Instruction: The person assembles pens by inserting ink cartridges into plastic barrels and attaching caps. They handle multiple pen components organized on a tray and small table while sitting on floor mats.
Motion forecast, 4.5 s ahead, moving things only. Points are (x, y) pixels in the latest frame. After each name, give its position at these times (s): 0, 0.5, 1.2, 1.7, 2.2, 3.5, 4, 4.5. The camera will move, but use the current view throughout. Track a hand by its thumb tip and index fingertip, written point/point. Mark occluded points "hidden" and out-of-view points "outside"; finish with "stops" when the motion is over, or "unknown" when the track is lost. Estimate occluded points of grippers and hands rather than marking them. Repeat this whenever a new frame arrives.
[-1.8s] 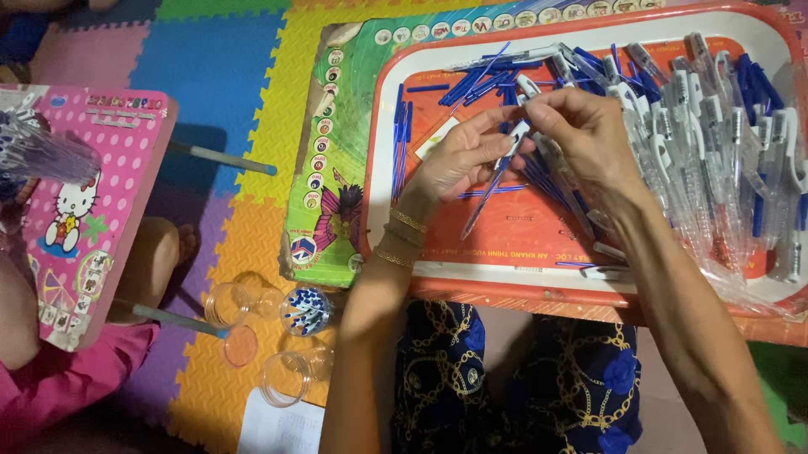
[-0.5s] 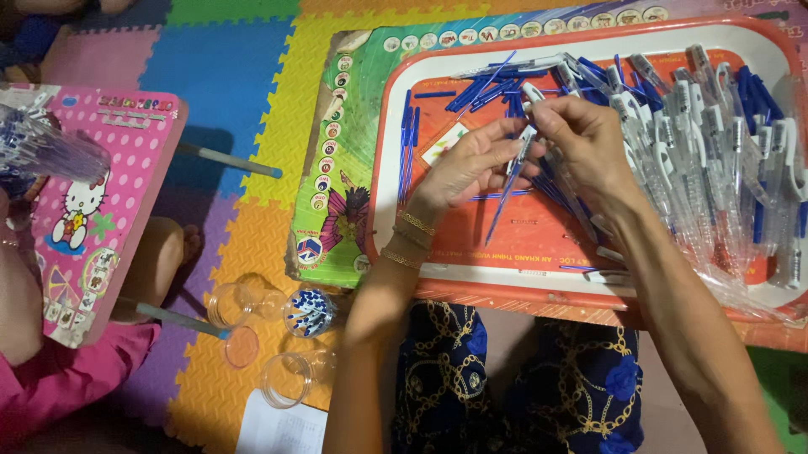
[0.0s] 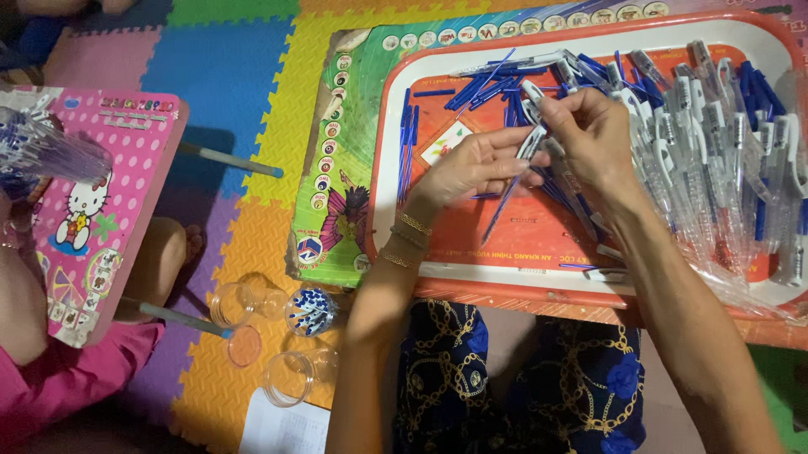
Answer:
clear pen with white clip: (516, 179) (532, 165) (499, 173) (250, 257) (274, 312) hidden hidden hidden
thin blue ink refill: hidden hidden hidden hidden hidden (466, 168) (464, 118) (464, 130)
left hand: (527, 167)/(542, 131) (526, 186)/(540, 145) (519, 180)/(517, 144) (283, 264)/(272, 251) (286, 304)/(278, 314) (472, 183)/(471, 165) (450, 100)/(463, 93) (449, 107)/(462, 101)
right hand: (537, 102)/(544, 113) (570, 80)/(574, 91) (527, 112)/(519, 110) (535, 110)/(522, 116) (531, 121)/(528, 127) (487, 189)/(482, 177) (516, 215)/(533, 222) (491, 265)/(493, 253)

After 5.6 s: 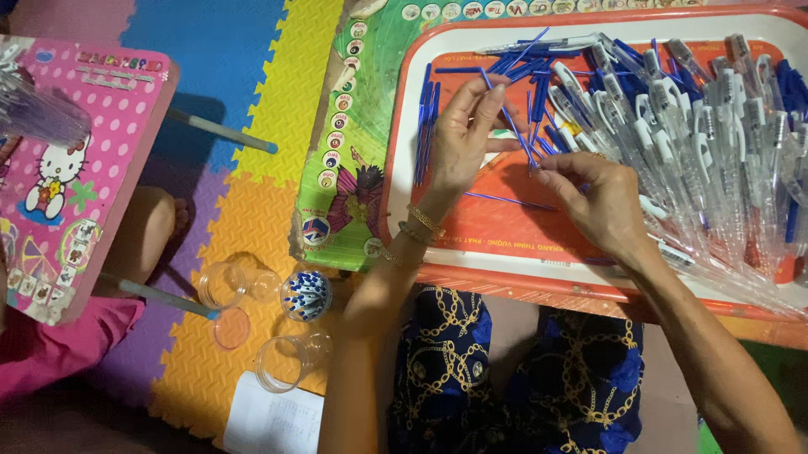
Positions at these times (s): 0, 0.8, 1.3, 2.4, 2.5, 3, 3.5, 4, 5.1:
clear pen with white clip: hidden hidden hidden (585, 174) (579, 174) (563, 167) (532, 137) (437, 116) (465, 120)
thin blue ink refill: (508, 116) (509, 117) (507, 108) (487, 85) (482, 84) (500, 89) hidden hidden hidden
left hand: (499, 93)/(510, 88) (499, 93)/(511, 87) (515, 108)/(517, 93) (505, 99)/(500, 77) (502, 99)/(499, 76) (523, 108)/(522, 85) (515, 74)/(530, 42) (440, 100)/(436, 68) (466, 78)/(476, 66)
right hand: (542, 175)/(540, 166) (538, 176)/(537, 168) (534, 155)/(540, 135) (580, 178)/(586, 170) (577, 180)/(579, 174) (564, 174)/(564, 152) (535, 150)/(534, 128) (485, 199)/(473, 182) (477, 137)/(485, 111)

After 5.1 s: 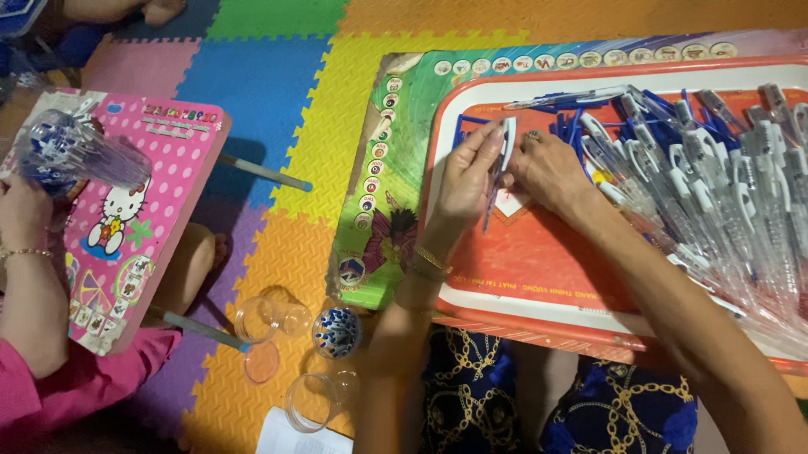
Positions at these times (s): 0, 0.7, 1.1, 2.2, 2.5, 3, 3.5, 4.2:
clear pen with white clip: (499, 170) (500, 162) (499, 175) (515, 187) (512, 188) (515, 189) (518, 191) (525, 191)
left hand: (501, 133)/(510, 121) (509, 131)/(511, 109) (514, 139)/(523, 126) (530, 157)/(551, 144) (527, 155)/(547, 142) (530, 158)/(551, 143) (533, 161)/(555, 147) (537, 164)/(559, 154)
right hand: (507, 181)/(515, 157) (563, 119)/(572, 108) (526, 159)/(529, 141) (586, 101)/(592, 106) (590, 97)/(603, 105) (588, 96)/(605, 99) (579, 106)/(596, 102) (567, 117)/(580, 109)

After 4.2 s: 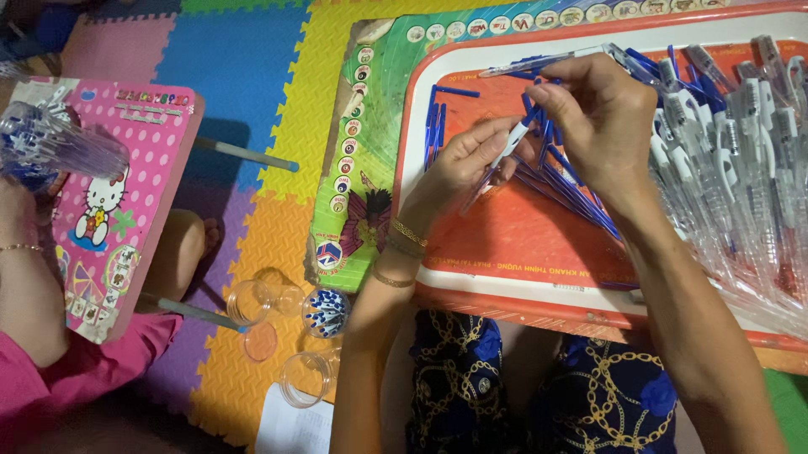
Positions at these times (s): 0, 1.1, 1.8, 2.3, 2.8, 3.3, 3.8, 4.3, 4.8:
clear pen with white clip: (495, 166) (495, 167) (500, 159) (536, 151) (532, 168) stops
short blue pen plunger: (532, 113) (532, 113) (535, 113) (585, 86) (582, 99) (576, 105) (565, 106) (572, 103) (565, 105)
left hand: (506, 137)/(531, 124) (503, 137)/(526, 113) (514, 143)/(527, 110) (561, 114)/(582, 102) (552, 128)/(578, 124) (554, 132)/(573, 127) (552, 127)/(568, 121) stops
right hand: (534, 83)/(549, 74) (535, 81)/(547, 77) (541, 73)/(565, 73) (593, 39)/(613, 39) (597, 54)/(604, 53) (579, 61)/(598, 60) (564, 74)/(577, 75) (576, 65)/(587, 69) (563, 78)/(576, 76)

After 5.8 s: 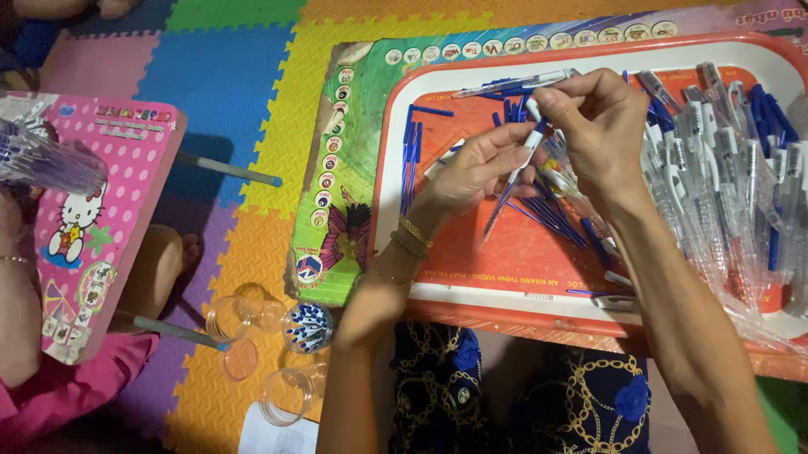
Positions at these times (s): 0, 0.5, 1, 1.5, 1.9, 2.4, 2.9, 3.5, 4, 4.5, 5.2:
clear pen with white clip: (513, 182) (506, 181) (496, 181) (502, 178) (499, 167) (354, 157) (262, 306) hidden hidden hidden hidden
thin blue ink refill: hidden hidden hidden hidden hidden hidden hidden hidden hidden (533, 114) (554, 113)
left hand: (526, 154)/(541, 130) (519, 141)/(535, 126) (509, 130)/(515, 115) (513, 130)/(521, 118) (501, 127)/(507, 92) (342, 135)/(326, 106) (264, 302)/(243, 298) (289, 322)/(275, 305) (390, 169)/(392, 154) (446, 153)/(447, 162) (582, 265)/(603, 257)
right hand: (540, 90)/(552, 91) (529, 95)/(539, 97) (526, 105)/(524, 137) (522, 104)/(528, 113) (530, 97)/(532, 109) (556, 81)/(560, 94) (538, 93)/(546, 102) (495, 191)/(501, 188) (478, 203)/(515, 206) (539, 126)/(536, 123) (565, 93)/(562, 85)

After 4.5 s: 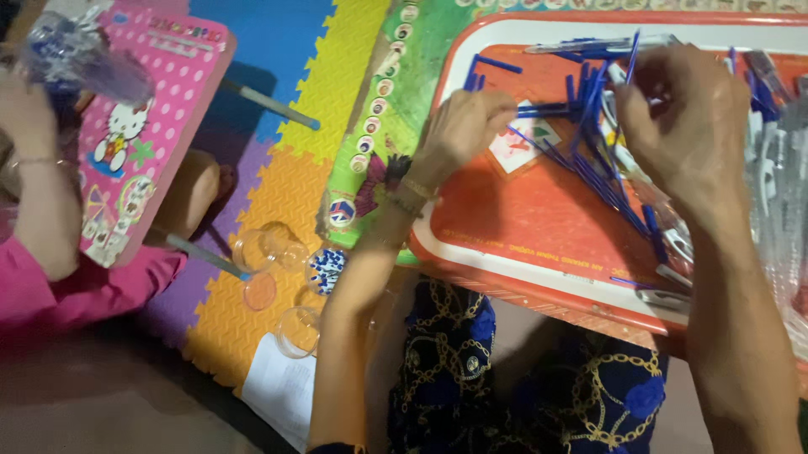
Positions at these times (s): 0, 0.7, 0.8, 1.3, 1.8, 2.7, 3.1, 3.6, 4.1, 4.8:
thin blue ink refill: (630, 73) (659, 73) (660, 72) (651, 72) (654, 74) (553, 145) (595, 103) (594, 100) (565, 115) (489, 107)
left hand: (511, 111)/(508, 121) (634, 254)/(659, 249) (624, 257)/(649, 253) (587, 247)/(621, 251) (611, 258)/(601, 256) (530, 155)/(530, 148) (529, 162)/(535, 152) (531, 169)/(539, 156) (534, 171)/(536, 158) (511, 144)/(513, 136)
right hand: (634, 88)/(630, 85) (679, 51)/(678, 40) (679, 51)/(678, 40) (670, 51)/(664, 44) (671, 51)/(665, 43) (536, 171)/(550, 167) (582, 80)/(561, 102) (575, 84)/(561, 93) (539, 113)/(534, 116) (557, 117)/(576, 117)

